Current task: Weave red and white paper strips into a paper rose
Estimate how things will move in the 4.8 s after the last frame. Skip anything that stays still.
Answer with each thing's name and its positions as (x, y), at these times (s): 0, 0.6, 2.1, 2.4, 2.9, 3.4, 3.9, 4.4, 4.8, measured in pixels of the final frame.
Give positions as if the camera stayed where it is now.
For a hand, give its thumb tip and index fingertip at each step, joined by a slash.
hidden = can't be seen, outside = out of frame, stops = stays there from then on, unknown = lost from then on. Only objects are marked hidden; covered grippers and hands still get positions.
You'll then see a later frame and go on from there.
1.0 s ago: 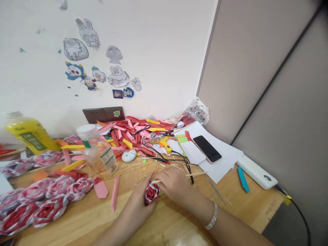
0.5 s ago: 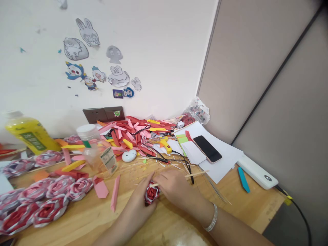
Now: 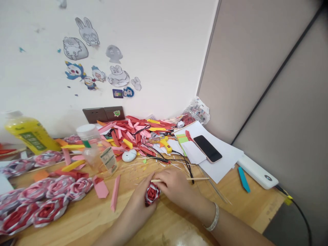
red and white paper rose: (152, 194) (152, 194) (151, 193) (152, 194) (152, 193) (152, 194) (150, 193) (149, 185) (142, 181)
left hand: (153, 196)/(157, 173) (152, 198)/(156, 173) (153, 196)/(157, 172) (153, 196)/(157, 173) (152, 197)/(156, 173) (153, 196)/(157, 173) (153, 196)/(157, 173) (156, 189)/(150, 176) (153, 184)/(142, 171)
right hand: (154, 182)/(152, 182) (154, 182)/(155, 185) (155, 182)/(155, 182) (156, 182)/(157, 184) (155, 181)/(156, 180) (157, 183)/(157, 184) (157, 182)/(155, 185) (160, 178)/(152, 179) (154, 182)/(149, 176)

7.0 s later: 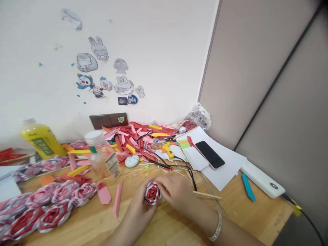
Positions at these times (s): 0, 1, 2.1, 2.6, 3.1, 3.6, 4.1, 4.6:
red and white paper rose: (152, 193) (153, 196) (154, 195) (153, 196) (148, 187) (153, 197) stops
thin wooden stick: (194, 192) (200, 197) (191, 185) (191, 186) (193, 188) (193, 186) (190, 179) (192, 182)
left hand: (155, 199)/(155, 180) (153, 202)/(156, 181) (149, 201)/(157, 181) (150, 203)/(156, 181) (155, 192)/(148, 176) (156, 199)/(157, 183) (153, 202)/(159, 182) (154, 202)/(160, 184)

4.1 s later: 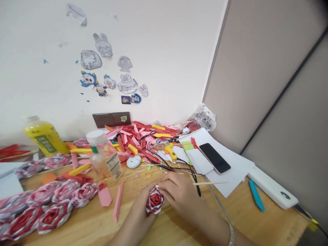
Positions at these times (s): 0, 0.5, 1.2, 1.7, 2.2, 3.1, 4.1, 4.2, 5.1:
thin wooden stick: (195, 184) (196, 188) (198, 194) (198, 194) (198, 192) (195, 190) (196, 186) stops
left hand: (155, 206)/(161, 186) (155, 206)/(162, 187) (155, 207)/(162, 187) (155, 208)/(163, 186) (155, 207)/(163, 184) (154, 207)/(162, 186) (154, 202)/(156, 180) (153, 201)/(155, 180) (154, 207)/(158, 183)

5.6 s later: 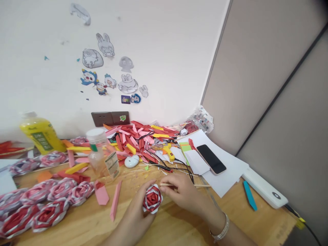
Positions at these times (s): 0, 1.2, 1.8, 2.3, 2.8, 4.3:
thin wooden stick: (195, 186) (194, 192) (194, 188) (194, 192) stops

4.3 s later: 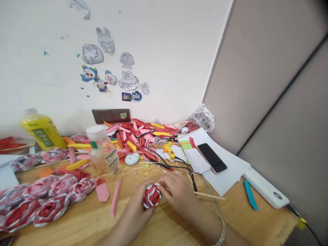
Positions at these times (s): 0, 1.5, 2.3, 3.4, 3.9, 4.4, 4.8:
thin wooden stick: (195, 193) (193, 189) (193, 186) (192, 195) (193, 191) stops
left hand: (151, 203)/(157, 184) (151, 202)/(158, 184) (152, 202)/(155, 178) (158, 203)/(155, 180) (157, 204)/(157, 191) stops
right hand: (158, 185)/(157, 186) (160, 185)/(156, 187) (162, 181)/(160, 183) (158, 185)/(157, 190) (158, 187)/(156, 190) (158, 188)/(158, 193) (158, 190)/(158, 194)

